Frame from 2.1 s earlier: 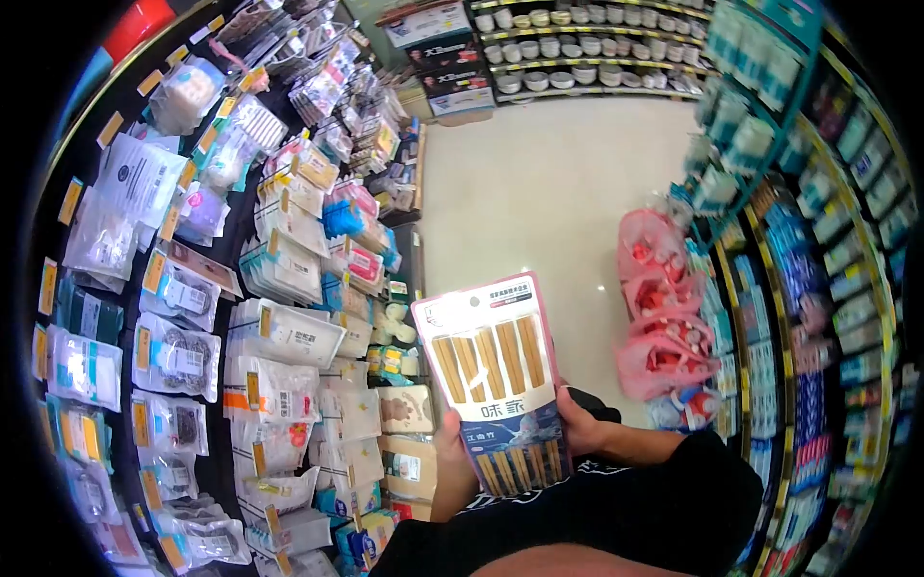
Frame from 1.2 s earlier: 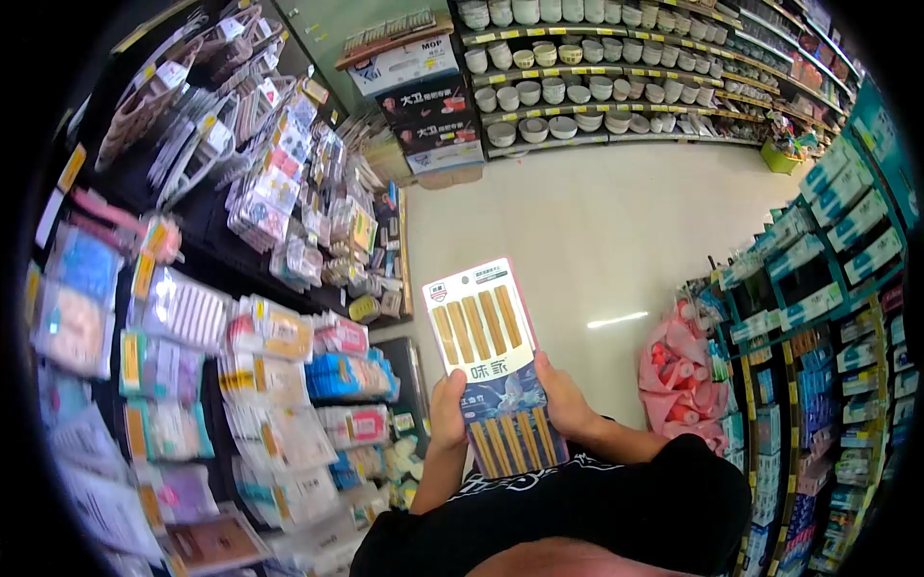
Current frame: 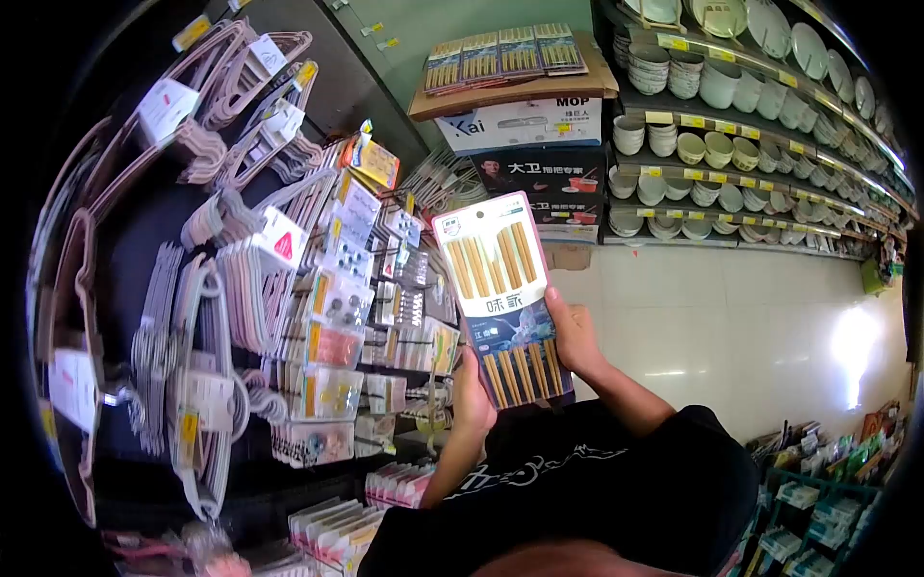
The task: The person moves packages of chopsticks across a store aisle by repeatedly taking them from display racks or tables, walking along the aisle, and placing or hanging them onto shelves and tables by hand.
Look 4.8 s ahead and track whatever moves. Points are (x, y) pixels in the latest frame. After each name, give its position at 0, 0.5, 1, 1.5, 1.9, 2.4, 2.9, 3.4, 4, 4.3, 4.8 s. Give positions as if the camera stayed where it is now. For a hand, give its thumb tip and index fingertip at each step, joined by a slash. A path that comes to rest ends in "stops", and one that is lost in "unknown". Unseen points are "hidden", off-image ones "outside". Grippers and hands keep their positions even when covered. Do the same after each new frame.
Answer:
pink-edged bamboo chopstick pack: (504, 306) (465, 188) (443, 70) (445, 68) (442, 69) (442, 69) hidden hidden hidden hidden hidden
left hand: (462, 350)/(491, 335) (429, 197)/(448, 194) (417, 76)/(426, 76) (433, 63)/(425, 64) (430, 74)/(419, 76) (547, 322)/(532, 322) (605, 475)/(596, 482) outside outside outside outside
right hand: (551, 294)/(531, 325) (503, 224)/(498, 220) (466, 91)/(462, 85) (468, 77)/(464, 74) (460, 93)/(453, 95) (558, 327)/(545, 343) (634, 492)/(630, 503) outside outside outside outside

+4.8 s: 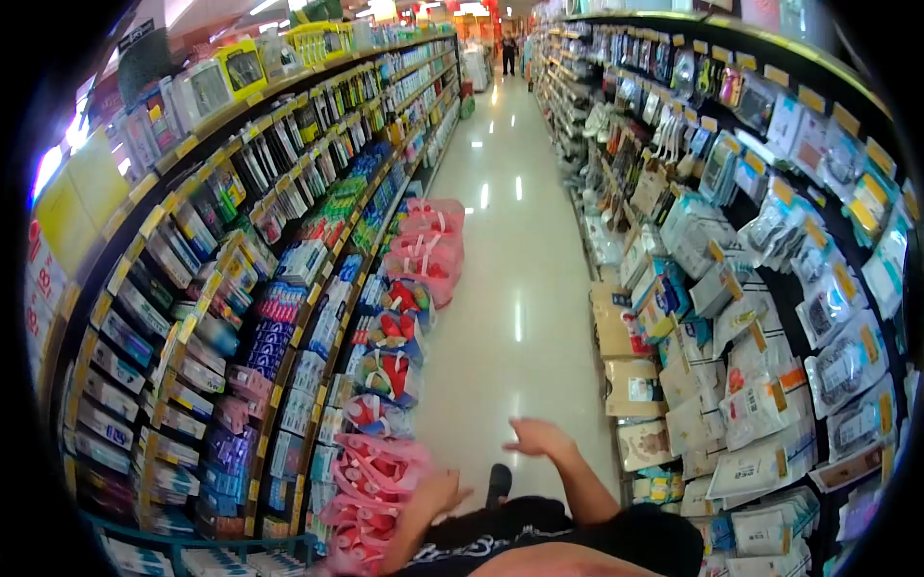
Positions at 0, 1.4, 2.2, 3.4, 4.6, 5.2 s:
left hand: (473, 491)/(458, 472) (458, 191)/(454, 190) (476, 156)/(472, 161) (534, 93)/(532, 93) (613, 89)/(618, 90) (611, 88)/(612, 88)
right hand: (505, 445)/(516, 425) (483, 190)/(495, 190) (524, 141)/(533, 144) (567, 95)/(576, 99) (606, 87)/(618, 92) (608, 91)/(619, 95)

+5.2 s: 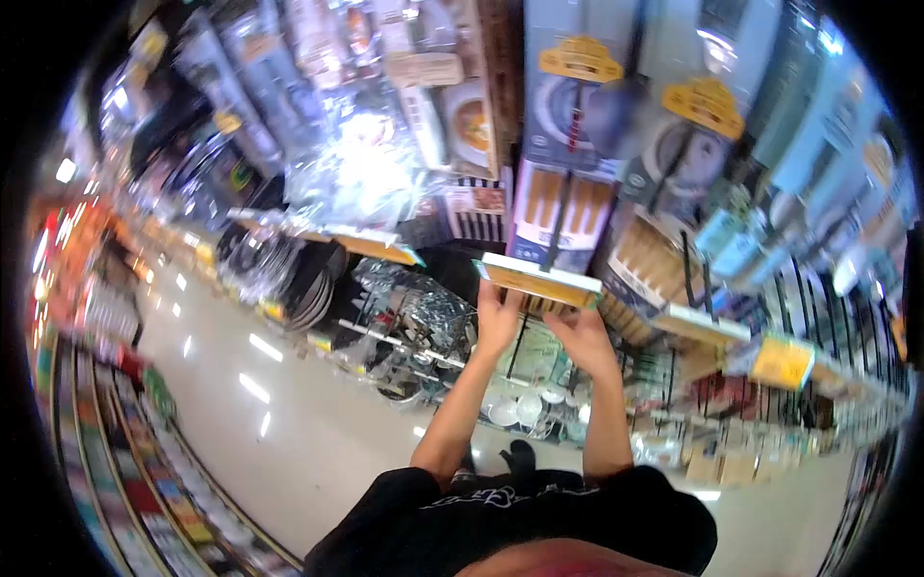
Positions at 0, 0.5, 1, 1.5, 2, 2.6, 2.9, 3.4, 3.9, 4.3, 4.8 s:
pink-edged bamboo chopstick pack: (557, 238) (546, 304) (573, 521) outside hidden hidden hidden hidden hidden hidden hidden
left hand: (520, 284)/(513, 273) (500, 372)/(495, 365) (504, 563)/(501, 552) outside outside unknown
right hand: (547, 319)/(576, 286) (544, 409)/(547, 367) (549, 560)/(562, 527) outside unknown

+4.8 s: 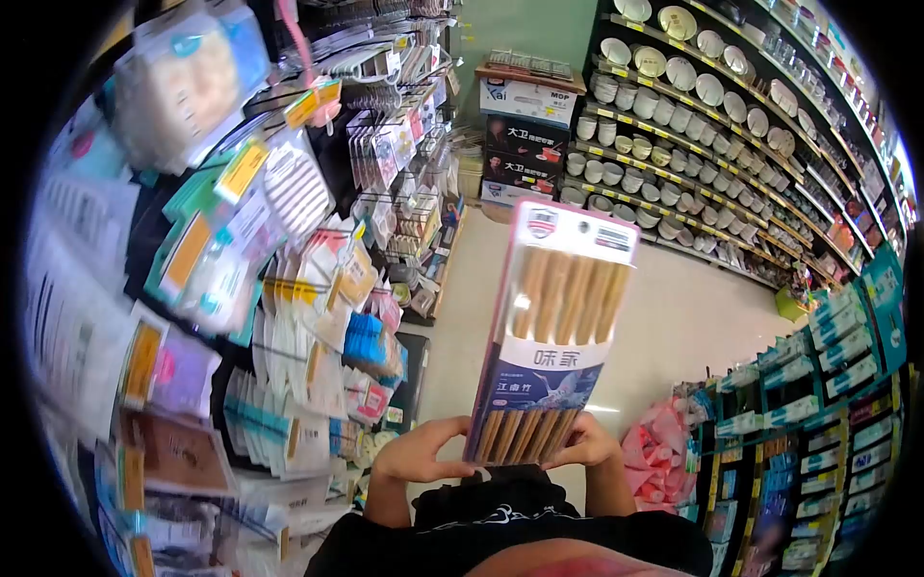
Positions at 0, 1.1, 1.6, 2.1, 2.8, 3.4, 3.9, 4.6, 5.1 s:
pink-edged bamboo chopstick pack: (549, 346) (519, 124) (526, 83) (523, 68) (521, 64) (518, 62) (518, 62) (518, 62) hidden
left hand: (472, 468)/(484, 427) (501, 124)/(495, 127) (513, 84)/(505, 83) (523, 65)/(516, 64) (516, 62)/(513, 64) (518, 89)/(515, 95) (551, 146)/(549, 154) (548, 248)/(545, 261) (550, 423)/(543, 434)
right hand: (544, 467)/(530, 437) (520, 130)/(524, 130) (527, 89)/(531, 88) (534, 72)/(534, 71) (534, 63)/(530, 63) (519, 58)/(517, 58) (541, 128)/(507, 119) (540, 243)/(491, 247) (556, 411)/(512, 436)

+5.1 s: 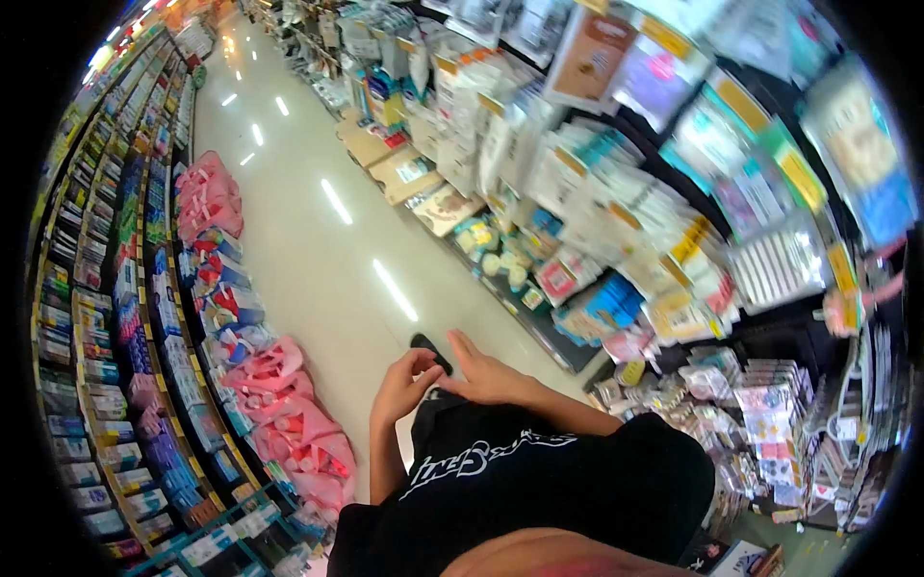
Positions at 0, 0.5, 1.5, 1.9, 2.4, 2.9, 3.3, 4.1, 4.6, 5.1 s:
left hand: (438, 370)/(434, 358) (359, 285)/(354, 290) (317, 137)/(312, 138) (298, 115)/(300, 116) (276, 99)/(277, 105) (267, 80)/(265, 89) (255, 68)/(257, 75) (254, 56)/(255, 61) (265, 46)/(267, 47) outside
right hand: (443, 383)/(456, 331) (305, 205)/(319, 176) (279, 79)/(293, 71) (252, 65)/(262, 59) (240, 58)/(245, 58) (242, 32)/(247, 30) (232, 34)/(240, 32) (242, 18)/(249, 15) outside outside

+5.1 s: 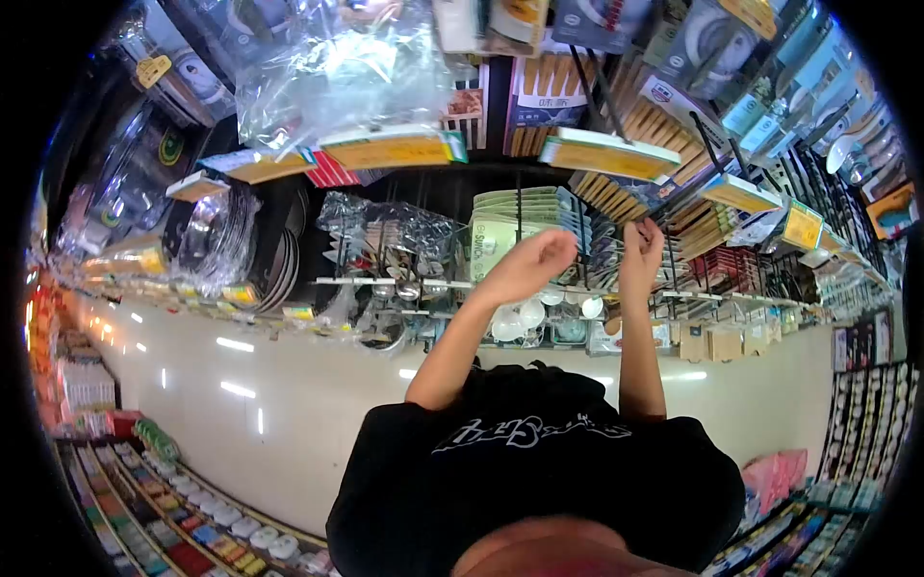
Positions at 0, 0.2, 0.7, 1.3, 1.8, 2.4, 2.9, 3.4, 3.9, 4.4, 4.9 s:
wide clear bamboo chopstick pack: (641, 156) (640, 156) (648, 206) (709, 435) (777, 499) (846, 465) (867, 427) (874, 407) (890, 376) (889, 365) (894, 354)
left hand: (571, 263)/(576, 247) (570, 208)/(558, 175) (586, 272)/(592, 236) (629, 458)/(640, 415) (732, 495)/(736, 471) (806, 452)/(808, 456) (841, 421)/(840, 424) (856, 400)/(854, 404) (873, 376)/(873, 378) (876, 363)/(875, 364) (884, 352)/(885, 352)
right hand: (632, 227)/(645, 222) (634, 223)/(637, 219) (642, 271)/(642, 257) (666, 484)/(683, 455) (711, 529)/(727, 513) (808, 496)/(817, 485) (839, 449)/(845, 440) (856, 425)/(858, 412) (873, 393)/(875, 391) (877, 380)/(878, 377) (884, 363)/(884, 360)

